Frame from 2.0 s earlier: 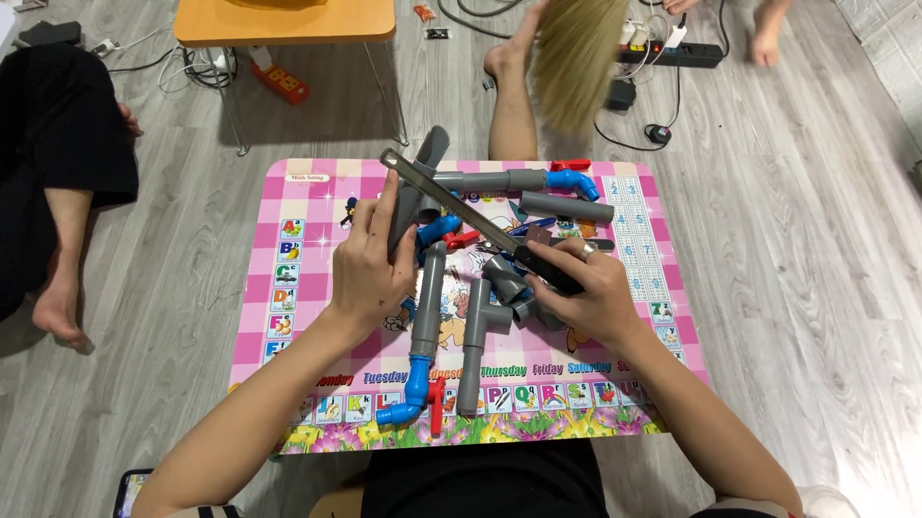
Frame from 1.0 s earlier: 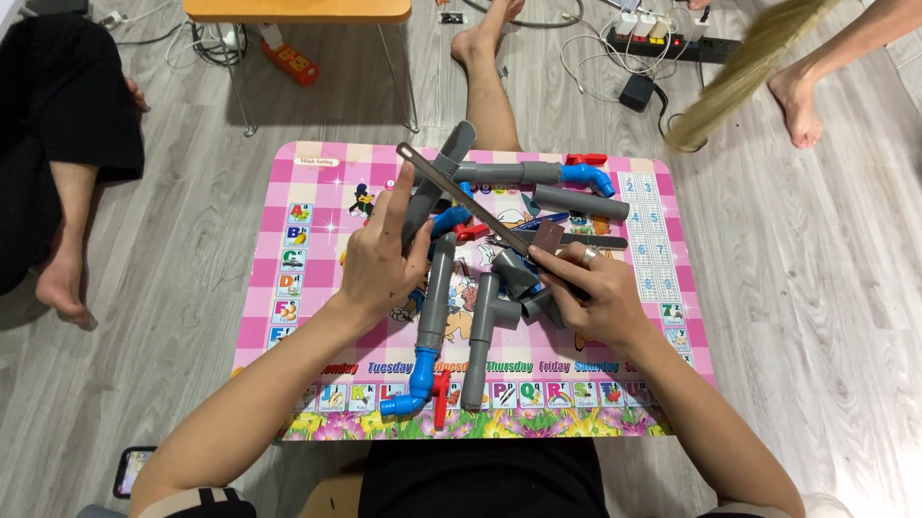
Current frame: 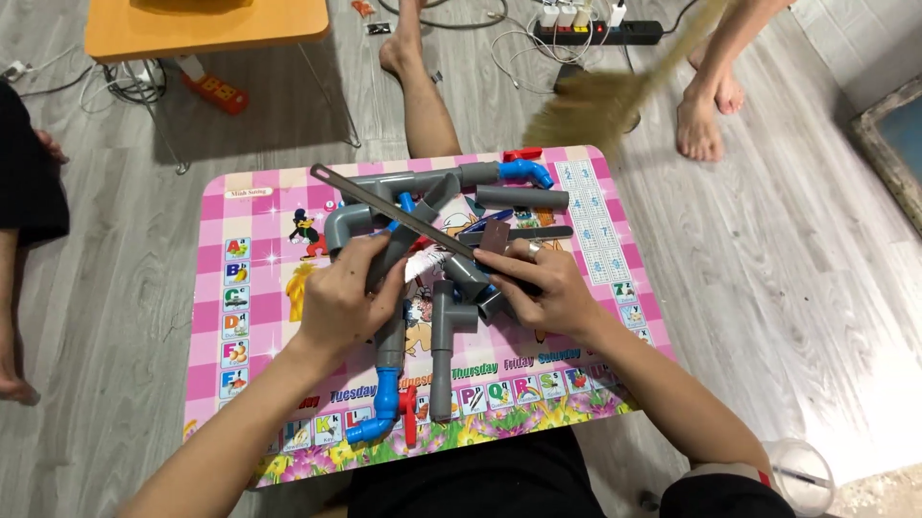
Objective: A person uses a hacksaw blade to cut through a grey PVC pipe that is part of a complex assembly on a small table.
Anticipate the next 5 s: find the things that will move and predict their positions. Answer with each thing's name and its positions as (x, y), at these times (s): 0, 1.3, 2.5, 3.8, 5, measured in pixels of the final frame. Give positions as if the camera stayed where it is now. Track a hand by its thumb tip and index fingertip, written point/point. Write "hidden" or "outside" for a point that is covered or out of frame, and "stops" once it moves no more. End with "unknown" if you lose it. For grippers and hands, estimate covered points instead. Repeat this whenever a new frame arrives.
grey PVC pipe with slanted cut end: (412, 230) (412, 224) (422, 235) (385, 213) (426, 237)
left hand: (401, 257)/(383, 240) (396, 264)/(384, 239) (411, 272)/(402, 244) (383, 250)/(368, 227) (416, 272)/(408, 245)

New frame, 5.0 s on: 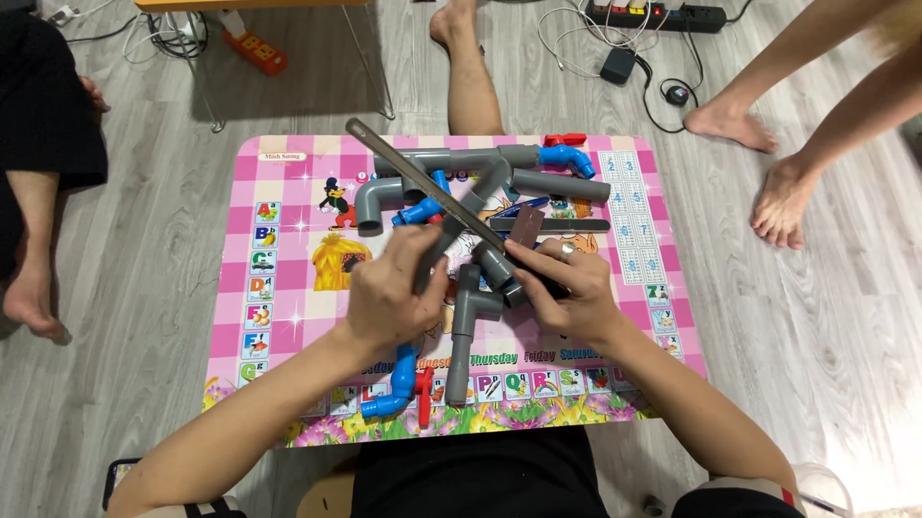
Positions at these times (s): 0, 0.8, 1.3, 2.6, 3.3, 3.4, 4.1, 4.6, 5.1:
grey PVC pipe with slanted cut end: (460, 219) (460, 220) (464, 226) (437, 224) (421, 219) (426, 218) (427, 218) (427, 220) (419, 222)
left hand: (446, 255)/(440, 226) (441, 257)/(437, 229) (444, 262)/(442, 235) (426, 259)/(443, 209) (421, 254)/(435, 202) (422, 255)/(436, 203) (424, 254)/(430, 205) (423, 253)/(433, 205) (421, 253)/(414, 187)
right hand: (519, 266)/(504, 249) (517, 267)/(502, 246) (512, 267)/(500, 245) (508, 270)/(497, 250) (544, 278)/(523, 265) (552, 284)/(530, 269) outside (577, 335)/(571, 309) (515, 267)/(508, 244)

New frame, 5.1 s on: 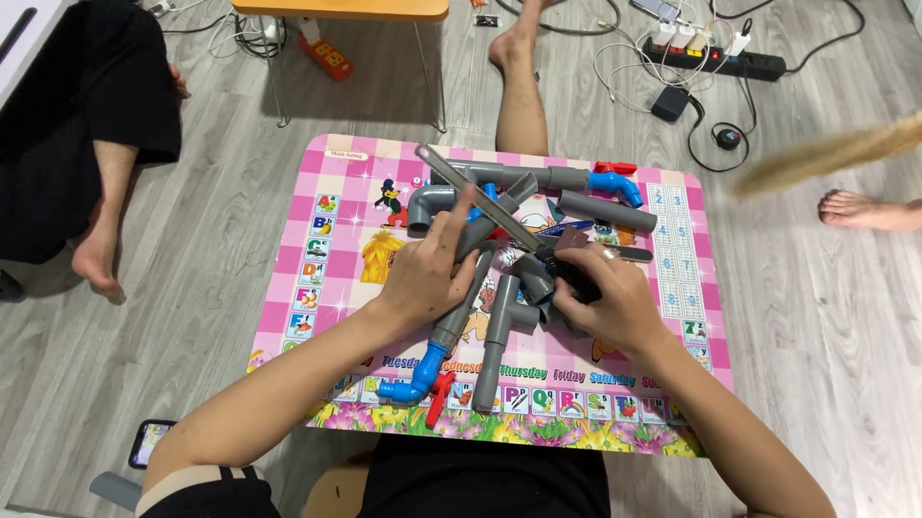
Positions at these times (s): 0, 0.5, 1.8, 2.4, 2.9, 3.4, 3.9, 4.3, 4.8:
long metal blade with black handle: (509, 223) (536, 205) (500, 239) (498, 253) (505, 245) (531, 221) (530, 223) (535, 216) (536, 213)
grey PVC pipe with slanted cut end: (488, 219) (476, 237) (455, 252) stops
left hand: (473, 253)/(478, 190) (471, 247)/(464, 196) (482, 235)/(492, 236) (480, 234)/(482, 235) (448, 201)/(445, 205) (326, 149)/(324, 145) (250, 152)/(250, 143) (234, 132)/(241, 131) (276, 147)/(273, 148)
right hand: (559, 276)/(557, 254) (581, 267)/(587, 241) (552, 283)/(555, 263) (552, 294)/(548, 285) (556, 286)/(552, 277) (578, 277)/(581, 260) (577, 279)/(579, 259) (581, 275)/(585, 257) (585, 274)/(589, 255)

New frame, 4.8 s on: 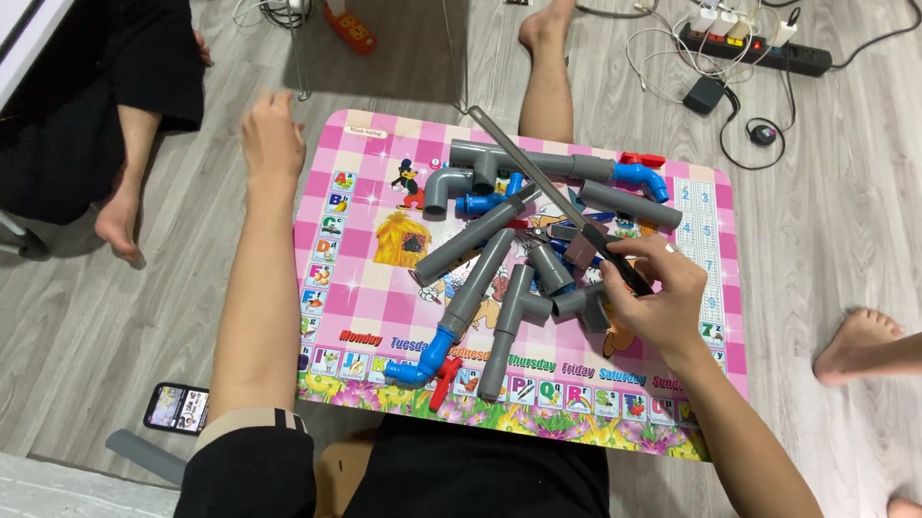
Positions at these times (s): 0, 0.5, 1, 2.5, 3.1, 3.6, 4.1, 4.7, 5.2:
long metal blade with black handle: (560, 201) (553, 214) (560, 200) (560, 206) (541, 220) (530, 220) (537, 220) (533, 220) (529, 215)
grey PVC pipe with slanted cut end: (474, 236) (474, 236) (474, 236) (521, 209) (509, 201) (547, 232) (529, 202) (544, 220) (538, 215)
left hand: (295, 119)/(292, 120) (294, 100)/(286, 95) (296, 97)/(287, 104) (497, 232)/(509, 203) (501, 231)/(499, 202) (529, 258)/(527, 225) (518, 242)/(517, 210) (526, 253)/(525, 226) (521, 244)/(521, 209)
right hand: (607, 269)/(613, 249) (604, 272)/(608, 251) (609, 272)/(635, 235) (616, 276)/(592, 236) (598, 269)/(575, 245) stops

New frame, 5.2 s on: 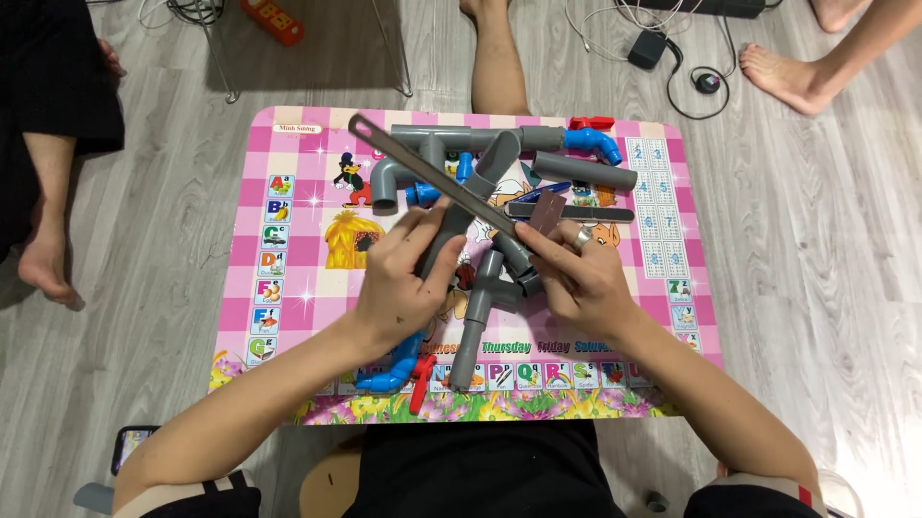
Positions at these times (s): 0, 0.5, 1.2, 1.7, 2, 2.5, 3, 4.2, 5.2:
long metal blade with black handle: (465, 199) (470, 197) (461, 218) (439, 283) (448, 260) (482, 201) (482, 202) (466, 201) (458, 204)
grey PVC pipe with slanted cut end: (470, 199) (462, 199) (450, 179) (427, 169) (426, 168) (434, 171) (435, 173) (471, 212) (473, 219)
left hand: (458, 232)/(454, 194) (457, 230)/(452, 197) (439, 216)/(439, 173) (426, 197)/(419, 165) (425, 192)/(420, 162) (431, 203)/(427, 182) (429, 205)/(425, 179) (457, 236)/(453, 205) (455, 242)/(453, 217)
right hand: (535, 251)/(513, 225) (533, 251)/(512, 224) (534, 263)/(507, 238) (516, 296)/(479, 280) (526, 284)/(490, 265) (541, 250)/(517, 222) (540, 249)/(517, 223) (538, 256)/(513, 229) (534, 256)/(507, 230)

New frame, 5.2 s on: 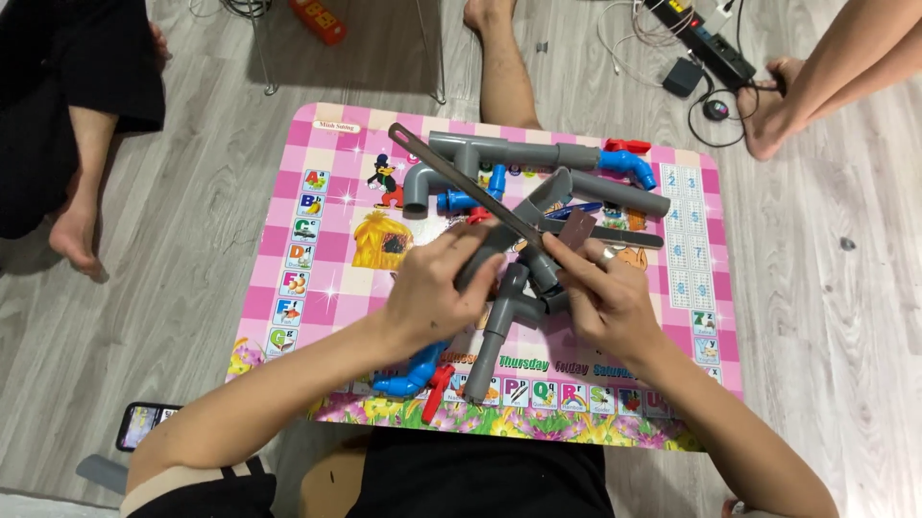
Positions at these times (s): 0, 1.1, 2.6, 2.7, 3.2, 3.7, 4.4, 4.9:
long metal blade with black handle: (497, 210) (510, 217) (509, 204) (513, 208) (508, 208) (517, 209) (517, 213) (519, 218)
grey PVC pipe with slanted cut end: (514, 226) (515, 226) (522, 217) (501, 209) (507, 213) (486, 195) (485, 186) (470, 180)
left hand: (495, 247)/(493, 223) (494, 243)/(495, 219) (507, 249)/(504, 217) (497, 238)/(495, 206) (496, 239)/(494, 206) (481, 223)/(477, 187) (473, 220)/(446, 174) (468, 212)/(462, 153)

